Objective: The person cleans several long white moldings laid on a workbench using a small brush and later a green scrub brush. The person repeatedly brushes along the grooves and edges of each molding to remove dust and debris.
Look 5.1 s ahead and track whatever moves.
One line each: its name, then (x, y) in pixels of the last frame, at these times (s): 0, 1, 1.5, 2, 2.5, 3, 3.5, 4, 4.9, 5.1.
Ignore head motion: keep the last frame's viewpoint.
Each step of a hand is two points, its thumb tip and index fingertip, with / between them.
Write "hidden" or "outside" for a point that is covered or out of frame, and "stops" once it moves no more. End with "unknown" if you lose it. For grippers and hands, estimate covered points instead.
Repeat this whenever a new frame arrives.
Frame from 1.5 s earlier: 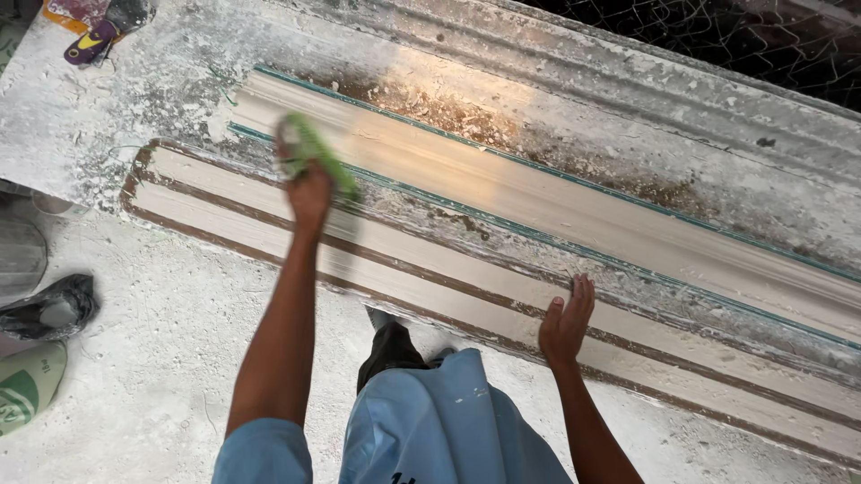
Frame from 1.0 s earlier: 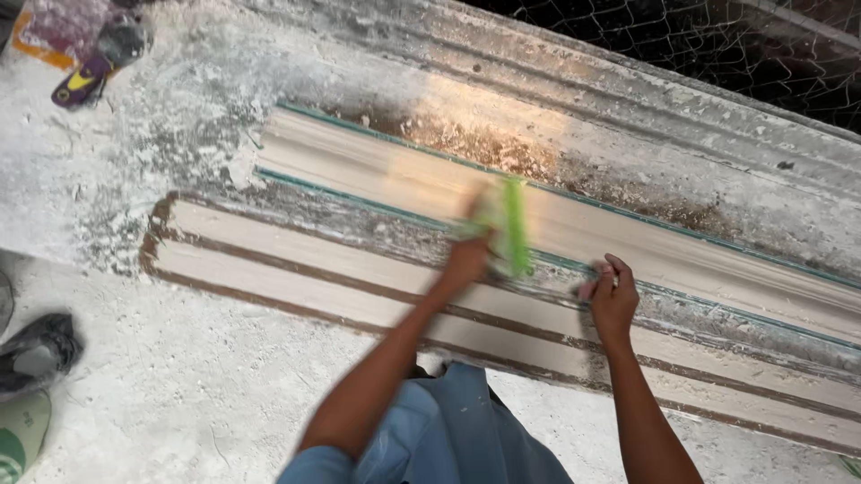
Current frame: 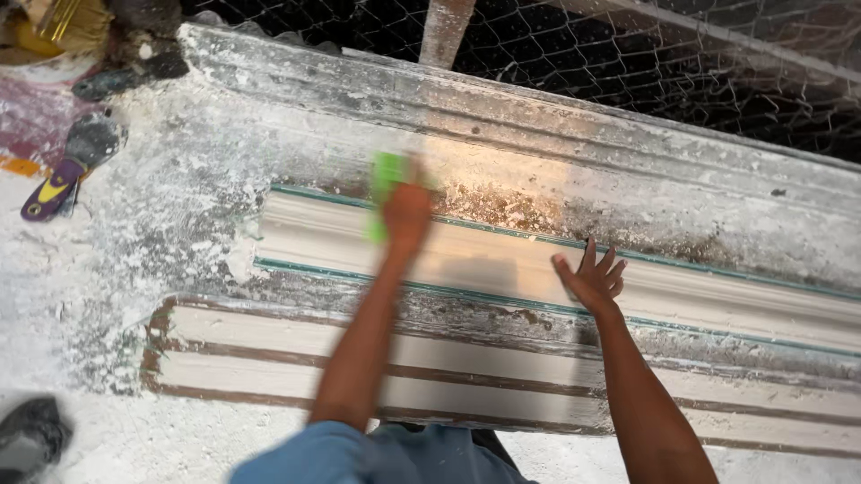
green scrub brush: (390, 192) (488, 147) (677, 220) (670, 268) (510, 288) (571, 279) (759, 346) (689, 419) outside (855, 462)
left hand: (422, 175)/(410, 153) (492, 156)/(479, 147) (661, 238)/(668, 197) (689, 276)/(679, 235) (534, 261)/(499, 251) (588, 289)/(555, 274) (744, 350)/(719, 312) (715, 418)/(698, 388) outside/(855, 443) (834, 473)/(831, 452)
right hand: (557, 263)/(594, 243) (575, 267)/(605, 246) (601, 309)/(608, 276) (714, 303)/(722, 271) (738, 328)/(764, 298) (798, 355)/(800, 324) (789, 346)/(790, 327) (766, 402)/(764, 377) outside/(846, 457) outside

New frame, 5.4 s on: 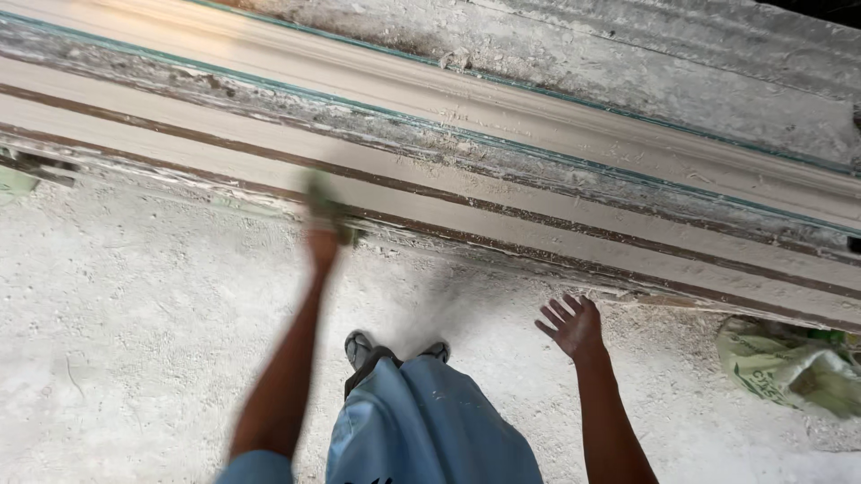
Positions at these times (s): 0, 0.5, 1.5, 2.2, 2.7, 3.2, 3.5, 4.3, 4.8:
green scrub brush: (328, 207) (361, 132) (366, 108) (430, 122) (363, 41) outside (473, 6) outside outside
left hand: (344, 208)/(316, 183) (362, 146)/(331, 108) (378, 98)/(354, 65) (429, 123)/(416, 102) (376, 29)/(349, 9) outside (484, 2)/outside outside outside
right hand: (585, 293)/(564, 291) (592, 285)/(582, 291) (491, 167)/(505, 158) (481, 123)/(493, 114) (481, 130)/(498, 112) (486, 123)/(508, 109) (486, 125)/(508, 108) (520, 57)/(542, 49) (528, 57)/(549, 44)

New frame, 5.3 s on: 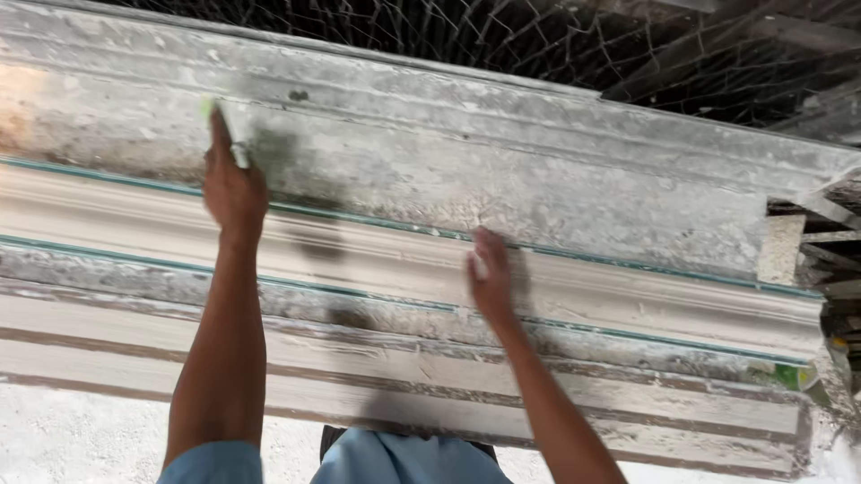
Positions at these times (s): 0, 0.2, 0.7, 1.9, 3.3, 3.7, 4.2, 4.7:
green scrub brush: (229, 140) (439, 202) (274, 252) (306, 319) (307, 404) (549, 460) (389, 453) (697, 462)
left hand: (268, 144)/(242, 121) (446, 217)/(430, 174) (281, 227)/(243, 212) (284, 356)/(256, 318) (314, 423)/(301, 394) outside/(532, 445) (409, 448)/(383, 439) (685, 463)/(685, 462)
right hand: (467, 256)/(473, 234) (557, 253)/(548, 247) (549, 284)/(554, 258) (577, 349)/(577, 333) (569, 446)/(561, 435) (568, 439)/(543, 428) (649, 445)/(621, 435) (766, 415)/(747, 406)

